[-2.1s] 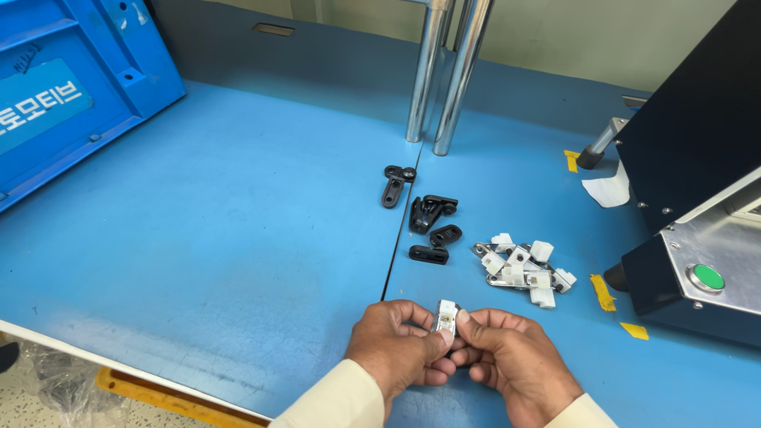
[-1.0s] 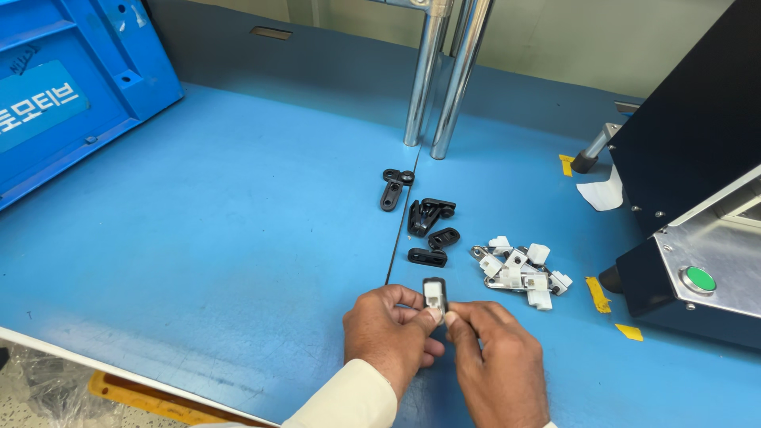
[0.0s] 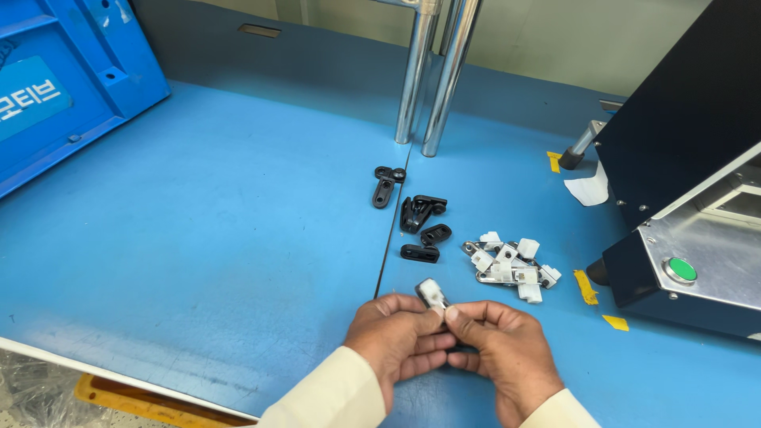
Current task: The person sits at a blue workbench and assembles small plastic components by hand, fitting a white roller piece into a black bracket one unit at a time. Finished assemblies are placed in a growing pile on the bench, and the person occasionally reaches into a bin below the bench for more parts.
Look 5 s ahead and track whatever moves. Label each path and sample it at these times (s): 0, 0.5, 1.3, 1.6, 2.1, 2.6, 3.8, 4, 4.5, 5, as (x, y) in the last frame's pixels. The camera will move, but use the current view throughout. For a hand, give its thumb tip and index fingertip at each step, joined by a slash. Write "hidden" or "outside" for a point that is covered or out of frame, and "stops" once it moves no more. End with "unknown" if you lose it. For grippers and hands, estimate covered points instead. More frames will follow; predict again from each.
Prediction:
black oval bracket: (427, 295) (451, 302) (441, 291) (431, 292) (430, 308) (418, 319) hidden hidden hidden hidden
white roller piece with metal tab: (433, 295) (450, 303) (438, 291) (431, 296) (433, 299) (414, 319) hidden hidden hidden hidden
black oval bracket: (419, 253) (419, 253) (419, 253) (419, 253) (419, 253) (419, 253) (418, 255) (417, 293) (417, 328) (441, 331)
white roller piece with metal tab: (529, 291) (529, 291) (529, 291) (529, 291) (529, 291) (529, 291) (529, 291) (529, 291) (528, 292) (539, 316)
left hand: (442, 307)/(430, 305) (440, 290)/(440, 302) (430, 287)/(419, 301) (431, 293)/(416, 298) (394, 286)/(402, 299) (405, 316)/(400, 323) outside (312, 379)/(302, 336) (415, 330)/(415, 334) (438, 325)/(434, 317)
right hand: (453, 308)/(446, 316) (469, 296)/(460, 313) (468, 286)/(450, 302) (449, 304)/(435, 313) (458, 297)/(447, 298) (429, 314)/(422, 311) (399, 272)/(409, 254) (403, 310)/(401, 288) (521, 301)/(548, 282) (544, 317)/(551, 304)

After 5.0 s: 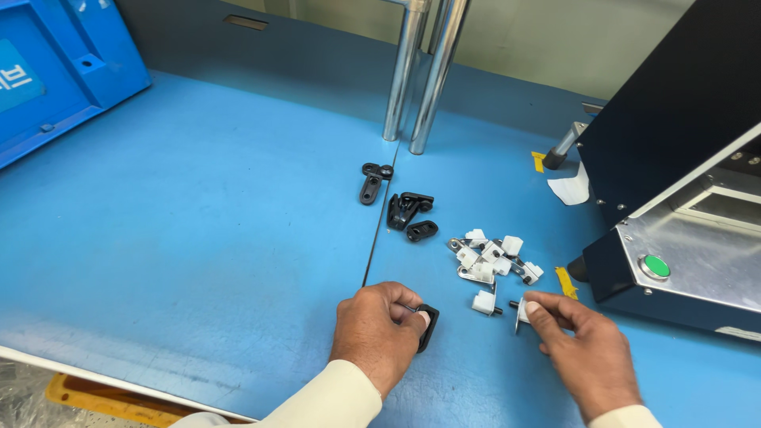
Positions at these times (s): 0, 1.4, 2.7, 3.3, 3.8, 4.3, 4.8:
black oval bracket: (426, 327) (446, 346) (448, 342) (442, 326) (448, 332) (427, 339) (428, 338)
white roller piece with metal tab: (522, 311) (461, 333) (454, 327) (453, 322) (445, 329) (426, 336) (425, 335)
left hand: (422, 320)/(419, 312) (436, 329)/(434, 337) (437, 323)/(447, 317) (463, 350)/(453, 318) (463, 348)/(456, 315) (433, 355)/(428, 323) (439, 354)/(432, 321)
right hand: (526, 313)/(533, 300) (465, 338)/(476, 324) (457, 329)/(471, 321) (455, 322)/(468, 321) (464, 324)/(469, 340) (462, 320)/(456, 335) (452, 329)/(451, 352)

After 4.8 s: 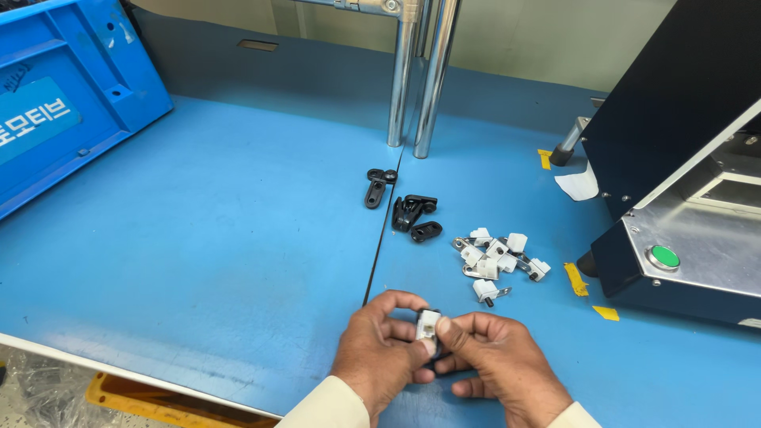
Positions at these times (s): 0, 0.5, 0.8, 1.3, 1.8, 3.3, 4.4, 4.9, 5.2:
black oval bracket: (428, 332) (432, 338) (445, 339) (448, 324) (447, 320) (477, 312) (472, 312) (473, 305) (469, 303)
white roller piece with metal tab: (427, 329) (432, 336) (442, 337) (448, 323) (450, 320) (482, 310) (473, 309) (474, 304) (472, 301)
left hand: (430, 341)/(425, 312) (433, 351)/(430, 321) (445, 349)/(442, 321) (453, 343)/(438, 312) (468, 331)/(446, 306) (480, 315)/(479, 320) (469, 309)/(470, 315) (479, 302)/(478, 313) (482, 297)/(474, 307)
right hand: (445, 319)/(446, 342) (448, 322)/(444, 342) (459, 333)/(461, 334) (465, 344)/(460, 354) (473, 332)/(470, 324) (491, 313)/(485, 319) (482, 311)/(477, 318) (483, 307)/(473, 313) (485, 306)/(488, 307)

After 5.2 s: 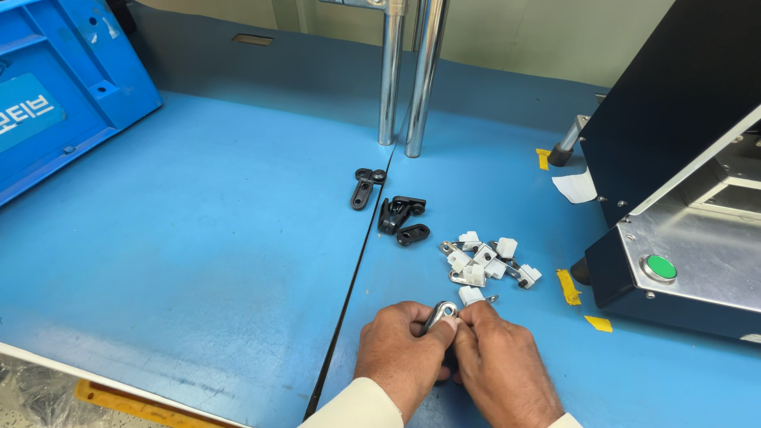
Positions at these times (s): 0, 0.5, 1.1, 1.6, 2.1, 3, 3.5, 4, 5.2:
black oval bracket: (440, 317) (434, 320) (433, 332) (430, 336) (423, 327) (413, 328) (414, 333) (413, 312) (398, 301)
white roller piece with metal tab: (442, 315) (436, 319) (438, 332) (432, 336) (425, 326) (415, 326) (416, 333) (414, 310) (398, 294)
left hand: (450, 314)/(444, 323) (436, 326)/(431, 327) (438, 343)/(430, 345) (437, 347)/(422, 353) (426, 340)/(415, 342) (421, 337)/(412, 353) (430, 339)/(406, 345) (417, 315)/(411, 321) (390, 316)/(382, 275)
right hand: (457, 321)/(462, 321) (452, 314)/(453, 324) (447, 327)/(454, 349) (450, 328)/(450, 356) (439, 337)/(437, 339) (430, 302)/(436, 328) (431, 328)/(431, 339) (441, 303)/(427, 317) (429, 283)/(413, 289)

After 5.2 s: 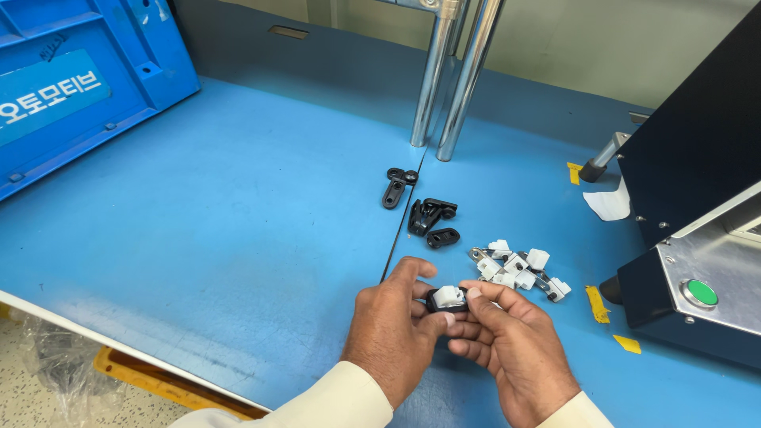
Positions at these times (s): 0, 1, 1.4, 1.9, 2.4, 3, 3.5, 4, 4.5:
black oval bracket: (442, 238) (442, 238) (437, 238) (411, 322) (431, 337) (434, 331) (449, 337) (458, 347) (457, 337)
white roller piece with metal tab: (501, 304) (501, 304) (501, 304) (501, 304) (499, 313) (493, 330) (498, 335) (473, 340) (464, 342)
left hand: (443, 317)/(435, 275) (210, 422)/(190, 401) outside (391, 310)/(394, 317) (416, 319)/(411, 306) (411, 315)/(405, 308) (430, 317)/(425, 318) (447, 329)/(446, 338) (448, 322)/(449, 329)
right hand: (479, 287)/(459, 293) (398, 341)/(398, 352) (411, 254)/(417, 225) (406, 328)/(409, 297) (492, 315)/(509, 306) (479, 334)/(494, 317) (490, 340)/(505, 322) (470, 344)/(489, 322) (466, 351)/(469, 322)

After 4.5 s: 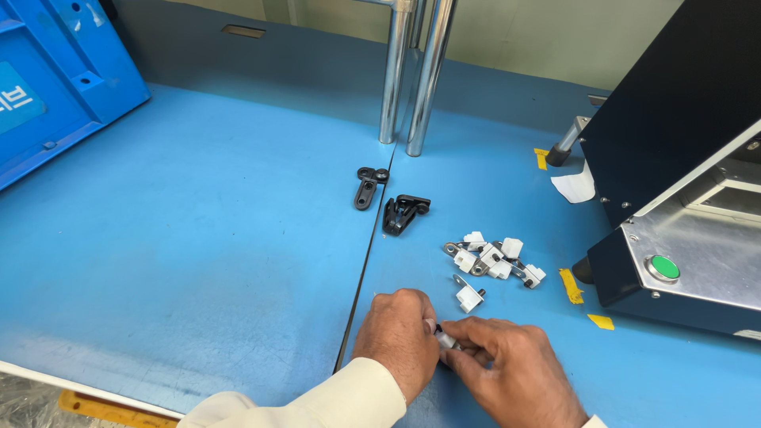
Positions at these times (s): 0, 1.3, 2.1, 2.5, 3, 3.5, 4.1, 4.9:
black oval bracket: (439, 334) (444, 330) (448, 339) (440, 328) (453, 336) (443, 340) (441, 342) (429, 318)
white roller piece with metal tab: (446, 340) (455, 327) (454, 330) (446, 322) (451, 329) (439, 335) (439, 335) (429, 313)
left hand: (426, 326)/(428, 333) (447, 343)/(427, 319) (447, 336)/(430, 325) (451, 348)/(429, 318) (462, 351)/(449, 316) (445, 352)/(437, 316) (445, 357)/(443, 315) (436, 333)/(430, 300)
right hand: (446, 354)/(447, 323) (456, 321)/(464, 321) (461, 320)/(461, 325) (450, 326)/(460, 317) (464, 322)/(469, 340) (453, 325)/(455, 342) (460, 322)/(459, 340) (453, 326)/(447, 334)

